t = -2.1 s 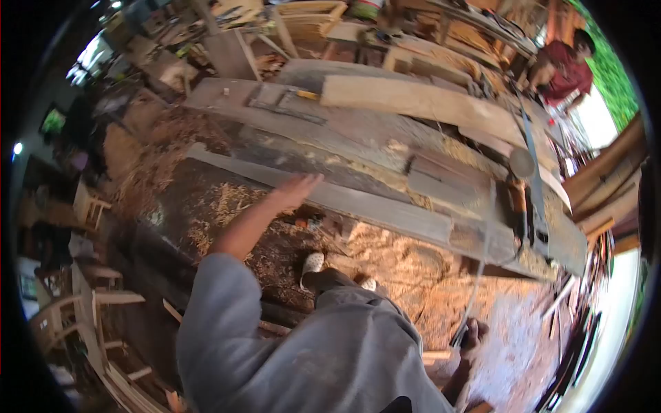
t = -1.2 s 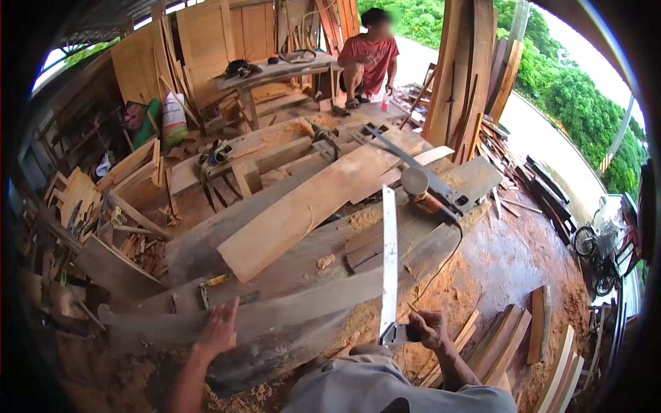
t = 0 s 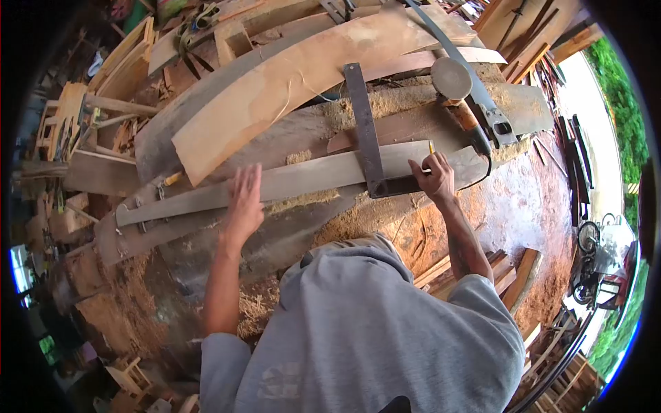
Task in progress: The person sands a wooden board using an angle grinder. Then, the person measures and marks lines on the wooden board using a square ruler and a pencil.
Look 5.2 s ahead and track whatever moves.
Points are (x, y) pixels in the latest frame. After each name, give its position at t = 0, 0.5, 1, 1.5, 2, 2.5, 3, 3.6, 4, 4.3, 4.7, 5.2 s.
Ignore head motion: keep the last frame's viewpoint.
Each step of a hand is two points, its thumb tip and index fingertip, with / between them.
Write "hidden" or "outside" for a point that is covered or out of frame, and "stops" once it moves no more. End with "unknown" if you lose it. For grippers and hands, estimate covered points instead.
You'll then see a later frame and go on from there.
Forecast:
yellow pencil: (431, 149) (434, 149) (417, 168) (420, 166) (424, 165) (427, 163) (427, 163) hidden hidden hidden hidden hidden
left hand: (260, 204)/(259, 168) (378, 203)/(365, 155) (378, 200)/(359, 155) (384, 200)/(367, 152) (404, 186)/(402, 155) (421, 182)/(420, 154) (419, 179)/(415, 153) (425, 181)/(418, 156) (421, 182)/(420, 157) (421, 184)/(420, 157) (420, 185)/(420, 159) (420, 177)/(418, 158)
right hand: (411, 165)/(426, 168) (413, 160)/(426, 165) (411, 194)/(412, 171) (409, 191)/(411, 170) (410, 187)/(409, 166) (425, 190)/(423, 172) (426, 187)/(424, 171) (380, 168)/(365, 150) (362, 161)/(356, 153) (371, 157)/(366, 148) (376, 154)/(368, 150) (360, 157)/(358, 151)

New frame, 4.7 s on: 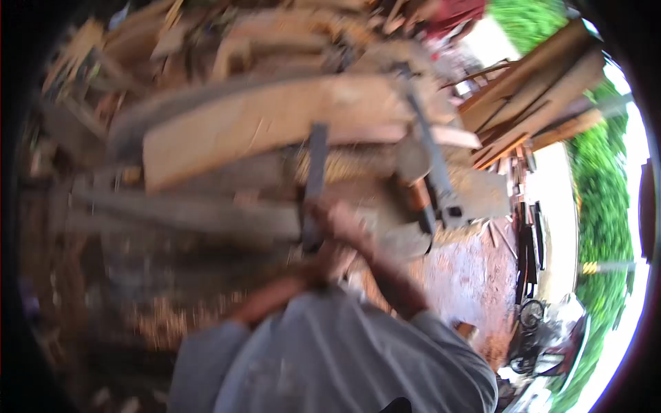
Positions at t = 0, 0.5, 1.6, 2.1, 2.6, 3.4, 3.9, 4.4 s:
metal square ruler with black handle: (314, 186) (316, 188) (315, 189) (274, 237) (233, 220) (245, 219) (250, 221) (274, 216)
yellow pencil: hidden hidden hidden (362, 175) (313, 187) (317, 203) (327, 203) (360, 191)
left hand: (355, 253)/(361, 229) (355, 246)/(358, 227) (359, 248)/(363, 230) (241, 256)/(220, 190) (165, 174)/(148, 147) (225, 224)/(220, 187) (229, 226)/(228, 188) (259, 223)/(255, 185)
right hand: (319, 215)/(312, 209) (301, 215)/(301, 208) (313, 223)/(309, 214) (333, 205)/(340, 172) (308, 209)/(301, 203) (304, 227)/(304, 216) (318, 241)/(319, 220) (344, 213)/(344, 203)

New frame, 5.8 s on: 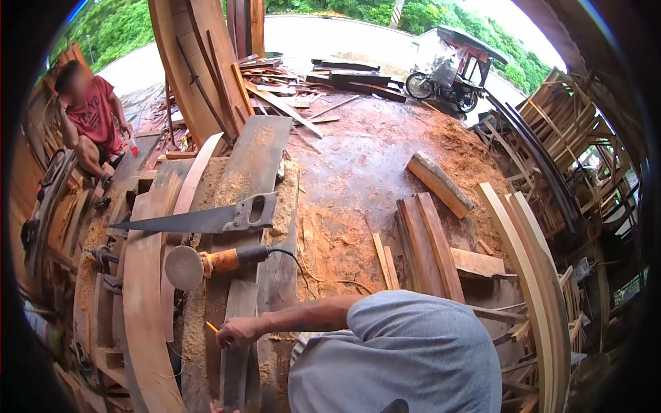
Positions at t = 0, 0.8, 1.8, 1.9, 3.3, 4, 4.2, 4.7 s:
metal square ruler with black handle: (234, 374) (236, 375) (228, 396) (230, 396) (230, 397) (231, 388) stops
right hand: (232, 346)/(224, 346) (234, 349)/(225, 347) (232, 349)/(222, 346) (233, 348)/(223, 346) (234, 349)/(226, 345) (231, 364)/(224, 357) (227, 368)/(220, 363) (217, 364)/(214, 360)

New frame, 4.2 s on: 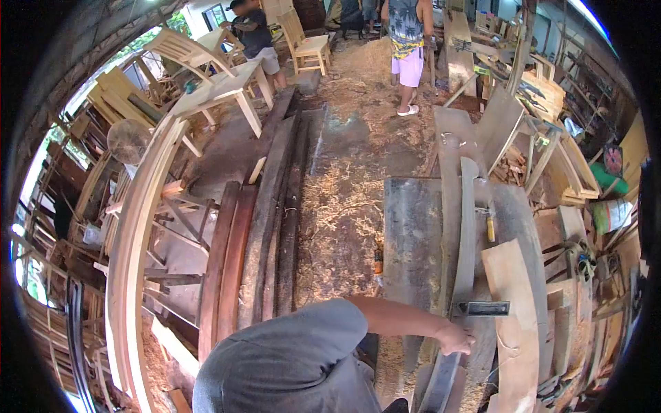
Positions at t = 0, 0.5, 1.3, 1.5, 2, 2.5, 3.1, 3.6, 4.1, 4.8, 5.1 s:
metal square ruler with black handle: (446, 369) (445, 368) (448, 362) (449, 363) (451, 359) (444, 379) (447, 365) (450, 358) stops
yellow pencil: hidden hidden outside outside hidden hidden (462, 367) (459, 406) (448, 395) (439, 367) (440, 365)
left hand: (445, 352)/(461, 353) (442, 349)/(458, 350) (448, 346)/(463, 345) (448, 346)/(460, 344) (449, 346)/(462, 345) (446, 347)/(457, 343) (448, 341)/(459, 340) (454, 335)/(462, 338) (455, 336)/(463, 340) (448, 337)/(462, 343) (449, 338)/(462, 342)
right hand: (444, 396)/(449, 396) (452, 400)/(454, 398) outside outside (447, 383)/(453, 377) (446, 361)/(463, 359) (450, 361)/(461, 360) (457, 400)/(471, 398) (452, 386)/(454, 384) (438, 359)/(446, 358) (436, 360)/(443, 360)

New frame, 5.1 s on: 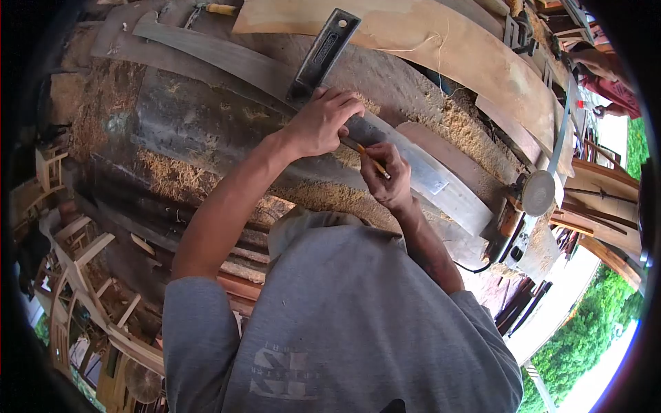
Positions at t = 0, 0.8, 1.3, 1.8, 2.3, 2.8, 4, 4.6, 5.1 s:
metal square ruler with black handle: (369, 135) (368, 134) (367, 133) (367, 133) (368, 137) (377, 180) (393, 133) (397, 139) (390, 136)
yellow pencil: (375, 163) (372, 165) (372, 163) (373, 166) (394, 165) (473, 240) (431, 204) stops
long tapered grey wooden board: (289, 87) (289, 87) (289, 87) (289, 87) (289, 87) (289, 87) (317, 109) (324, 135) (330, 135)
left hand: (341, 129)/(358, 115) (341, 130)/(358, 117) (340, 129)/(358, 115) (340, 130)/(357, 116) (340, 128)/(358, 115) (369, 216)/(361, 167) (326, 132)/(321, 133) (357, 193)/(352, 169) (362, 203)/(354, 187)
right hand: (364, 163)/(369, 156) (362, 158)/(365, 152) (362, 159)/(365, 153) (363, 157)/(365, 153) (381, 162)/(379, 155) (428, 249)/(466, 232) (393, 226)/(418, 207) (394, 225)/(419, 207) (399, 227)/(419, 207)

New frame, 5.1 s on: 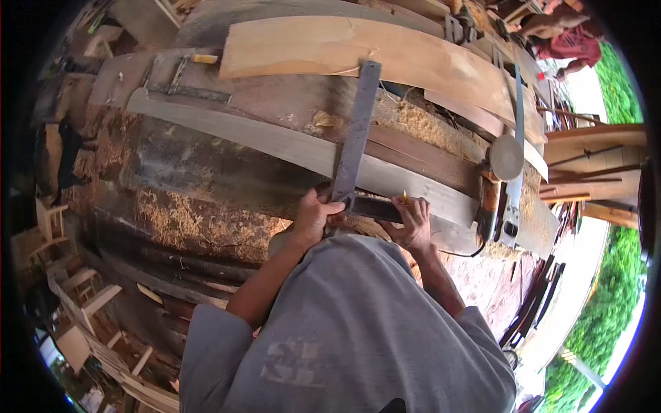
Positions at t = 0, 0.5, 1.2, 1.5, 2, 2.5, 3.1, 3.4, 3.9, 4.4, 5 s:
metal square ruler with black handle: (354, 140) (361, 138) (361, 138) (364, 132) (363, 134) (363, 135) (365, 134) (365, 134) (365, 132) (360, 135) (360, 131)
yellow pencil: (405, 196) (408, 194) (406, 193) (410, 188) (406, 191) (406, 190) (406, 190) (405, 190) (403, 188) (369, 142) hidden
long tapered grey wooden board: (305, 151) (308, 151) (307, 149) (308, 148) (310, 148) (299, 145) (301, 145) (304, 145) (300, 146) (288, 145) (286, 142)
left hand: (341, 201)/(332, 191) (344, 184)/(329, 178) (348, 188)/(331, 177) (348, 177)/(332, 168) (346, 181)/(328, 170) (349, 181)/(339, 173) (349, 181)/(338, 172) (348, 182)/(339, 174) (350, 178)/(344, 173) (349, 175)/(337, 176) (347, 173)/(335, 171)
right hand: (382, 220)/(394, 197) (381, 216)/(396, 198) (385, 217)/(398, 199) (385, 212)/(400, 194) (384, 215)/(397, 197) (385, 216)/(397, 197) (386, 215)/(399, 197) (386, 215)/(399, 197) (385, 216)/(398, 195) (371, 171)/(356, 138) (342, 162)/(342, 157)

